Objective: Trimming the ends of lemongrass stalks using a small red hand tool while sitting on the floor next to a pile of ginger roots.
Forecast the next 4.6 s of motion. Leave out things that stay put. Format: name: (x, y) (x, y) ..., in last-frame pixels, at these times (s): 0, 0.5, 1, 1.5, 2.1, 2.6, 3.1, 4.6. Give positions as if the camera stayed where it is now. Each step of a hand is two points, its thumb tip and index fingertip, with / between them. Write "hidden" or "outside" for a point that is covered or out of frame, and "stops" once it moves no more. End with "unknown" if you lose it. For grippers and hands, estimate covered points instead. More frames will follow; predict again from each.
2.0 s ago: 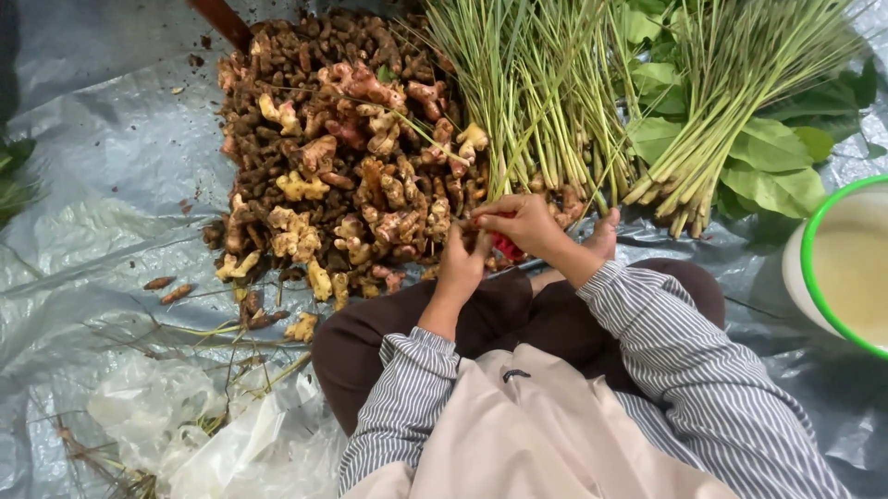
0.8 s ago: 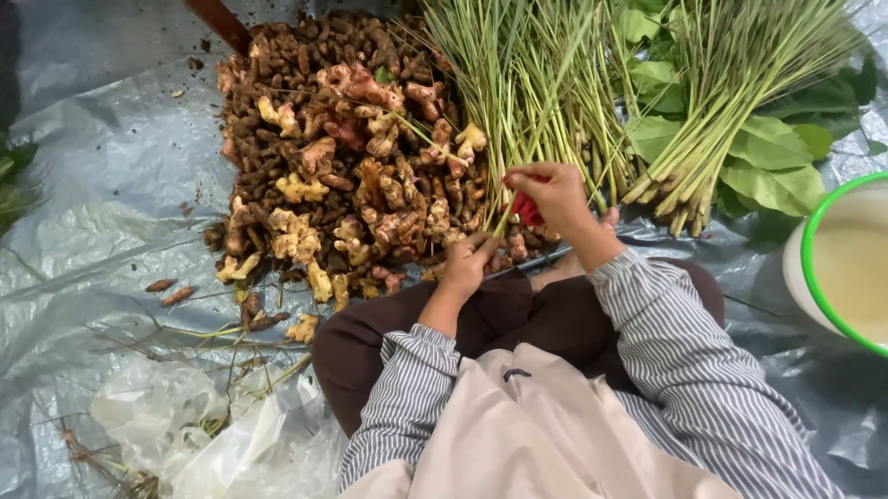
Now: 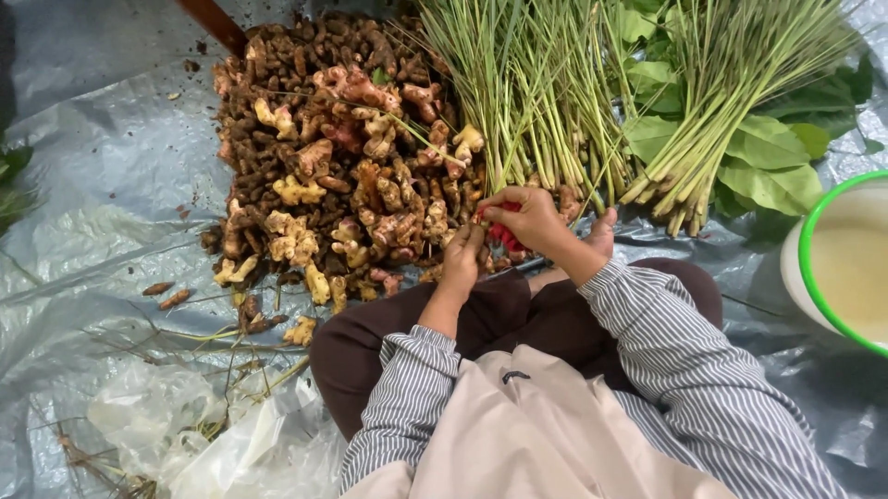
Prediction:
red cloth: (504, 236) (515, 231) (543, 189) (519, 212) (532, 189) (489, 237) (497, 230) (494, 214)
lemongrass stalk: (511, 155) (518, 152) (544, 152) (510, 156) (432, 159) (384, 306) (409, 311) (390, 301)
left hand: (478, 223)/(486, 238) (485, 227)/(500, 242) (492, 232)/(507, 248) (486, 229)/(498, 241) (503, 236)/(500, 233) (475, 227)/(469, 228) (477, 225)/(469, 234) (479, 229)/(471, 225)
right hand: (490, 205)/(485, 196) (493, 206)/(491, 195) (538, 159)/(536, 149) (511, 184)/(508, 174) (547, 153)/(539, 141) (479, 202)/(475, 196) (493, 193)/(481, 186) (493, 189)/(493, 169)

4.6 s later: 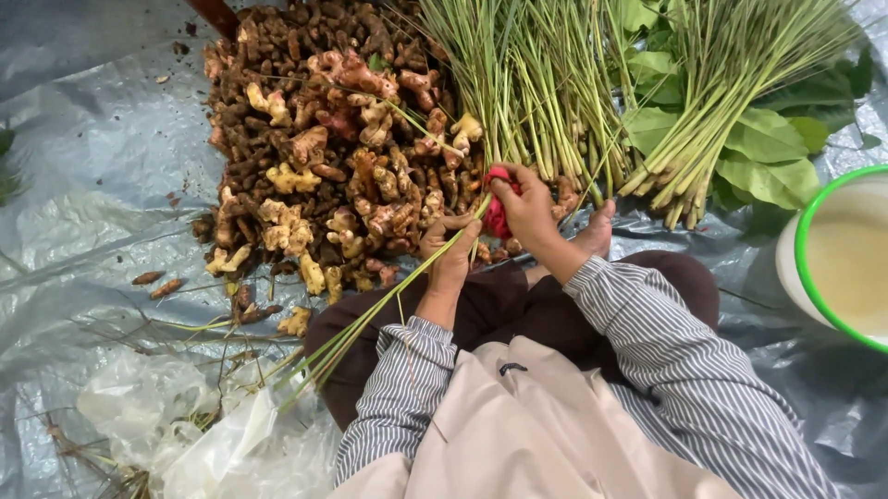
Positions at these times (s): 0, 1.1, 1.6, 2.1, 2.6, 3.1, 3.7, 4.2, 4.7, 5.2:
red cloth: (495, 208) (484, 223) (486, 233) (540, 177) (495, 237) (503, 233) (658, 168) (689, 164) (562, 203) (558, 200)
lemongrass stalk: (388, 295) (352, 233) (479, 146) (532, 169) (491, 154) (500, 152) (706, 79) (759, 91) hidden hidden
left hand: (480, 223)/(472, 219) (458, 211)/(461, 205) (465, 221)/(482, 233) (499, 229)/(508, 245) (469, 221)/(488, 235) (474, 215)/(488, 255) (487, 220)/(507, 245) (490, 226)/(502, 246) (497, 229)/(503, 245) (498, 230)/(505, 245)
right hand: (495, 183)/(495, 162) (483, 195)/(481, 200) (475, 208)/(476, 211) (542, 138)/(533, 148) (477, 218)/(486, 217) (483, 211)/(496, 211) (651, 139)/(663, 144) (711, 139)/(732, 116) (548, 176)/(559, 170) (547, 166)/(561, 177)

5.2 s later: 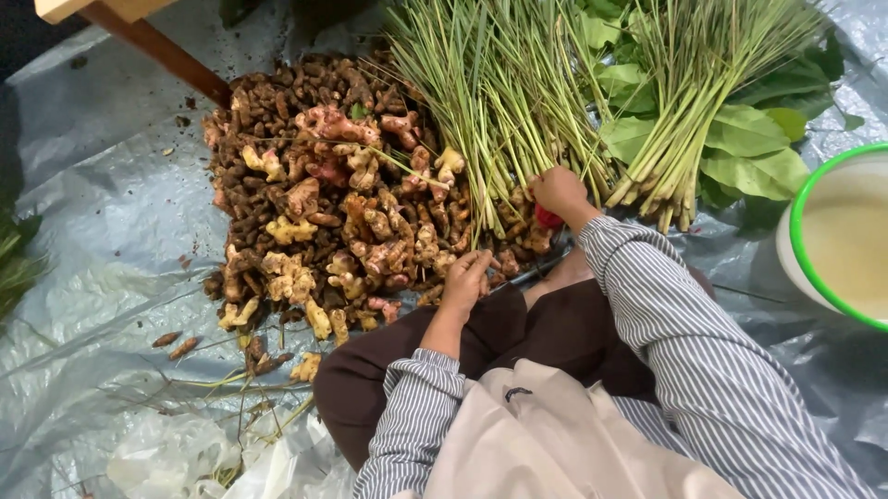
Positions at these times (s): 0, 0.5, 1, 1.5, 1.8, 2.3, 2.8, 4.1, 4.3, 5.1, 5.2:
red cloth: (547, 215) (542, 209) (532, 206) (503, 293) (505, 248) (474, 231) (483, 234) (499, 211) (499, 211) (498, 220) (487, 254)
lemongrass stalk: hidden (503, 131) (503, 127) (485, 192) (482, 194) (431, 179) (471, 187) (486, 205) (492, 192) (496, 178) (487, 183)
left hand: (487, 253)/(497, 266) (489, 255)/(496, 268) (489, 255)/(497, 268) (460, 251)/(479, 262) (454, 273)/(459, 284) (430, 260)/(437, 244) (457, 269)/(465, 249) (467, 266)/(485, 273) (472, 263)/(475, 255) (462, 266)/(477, 268) (454, 263)/(472, 266)
right hand: (531, 184)/(547, 193) (520, 196)/(545, 193) (511, 182)/(528, 194) (469, 275)/(489, 277) (487, 220)/(493, 217) (478, 211)/(472, 196) (471, 211)/(464, 203) (491, 185)/(491, 179) (486, 190)/(486, 183) (483, 203)/(482, 188) (472, 234)/(466, 221)

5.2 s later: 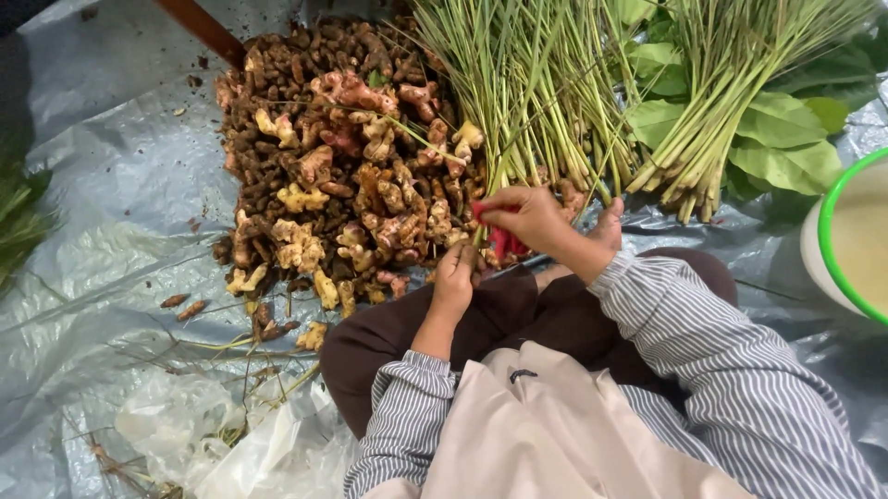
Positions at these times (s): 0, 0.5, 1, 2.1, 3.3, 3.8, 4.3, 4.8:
red cloth: (501, 238) (545, 170) (493, 247) (505, 220) (541, 169) (519, 201) (497, 239) (502, 231)
lemongrass stalk: (505, 164) (537, 160) (490, 169) (496, 175) (536, 162) (384, 145) (494, 116) (510, 121)
left hand: (466, 246)/(484, 250) (484, 250)/(496, 270) (468, 245)/(484, 246) (471, 244)/(486, 259) (484, 247)/(500, 261) (462, 235)/(459, 237) (426, 231)/(445, 236) (475, 234)/(477, 239)
right hand: (487, 216)/(481, 203) (539, 142)/(539, 134) (474, 233)/(471, 217) (486, 203)/(486, 188) (531, 151)/(534, 141) (514, 178)/(514, 165) (482, 216)/(482, 210) (495, 199)/(492, 195)

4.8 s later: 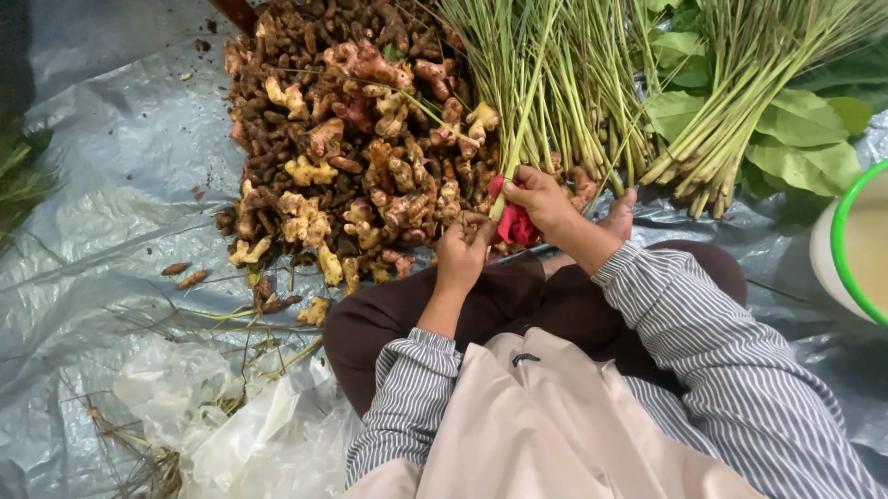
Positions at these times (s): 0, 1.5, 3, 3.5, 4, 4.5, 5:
red cloth: (512, 218) (528, 194) (504, 225) (502, 213) (528, 188) (503, 227) (558, 171)
lemongrass stalk: (529, 104) (566, 85) (358, 234) (352, 257) (352, 237) (333, 213) (567, 72)
left hand: (486, 218)/(487, 224) (317, 330)/(324, 332) (469, 199)/(474, 205) (471, 204)/(472, 210) (453, 201)/(453, 206) (456, 202)/(454, 203) (463, 200)/(475, 186)
right hand: (507, 184)/(505, 181) (526, 167)/(523, 156) (496, 186)/(488, 186) (498, 189)/(496, 183) (525, 156)/(516, 153) (488, 203)/(493, 211) (552, 134)/(555, 144)

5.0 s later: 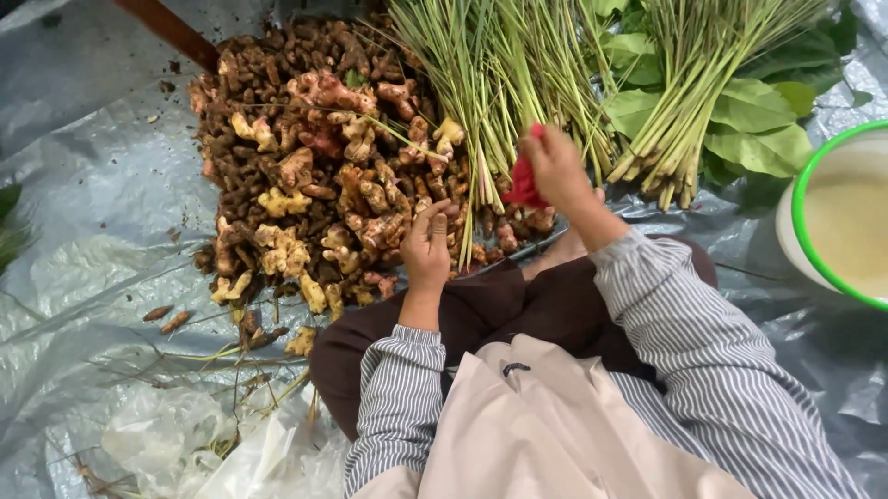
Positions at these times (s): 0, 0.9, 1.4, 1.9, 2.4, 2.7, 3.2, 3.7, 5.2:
red cloth: (526, 177) (647, 146) (590, 177) (584, 175) (544, 180) (535, 162) (591, 163) (588, 160) (471, 216)
lemongrass stalk: (524, 83) (686, 69) hidden hidden hidden hidden hidden hidden hidden
lemongrass stalk: hidden hidden hidden hidden hidden hidden hidden (594, 72) (441, 120)
bunch of lemongrass stalks: hidden (578, 89) (578, 89) (577, 80) (537, 81) (529, 76) (542, 92) (542, 92) hidden
left hand: (437, 213)/(447, 199) (458, 218)/(465, 212) (453, 217)/(463, 213) (458, 215)/(468, 213) (458, 216)/(470, 213) (459, 218)/(470, 214) (461, 218)/(472, 215) (462, 219)/(473, 217) (470, 227)/(471, 214)
right hand: (516, 143)/(521, 152) (656, 120)/(653, 122) (584, 150)/(612, 133) (579, 146)/(594, 113) (524, 157)/(541, 129) (512, 145)/(532, 106) (597, 136)/(624, 128) (595, 147)/(611, 137) (459, 195)/(462, 182)

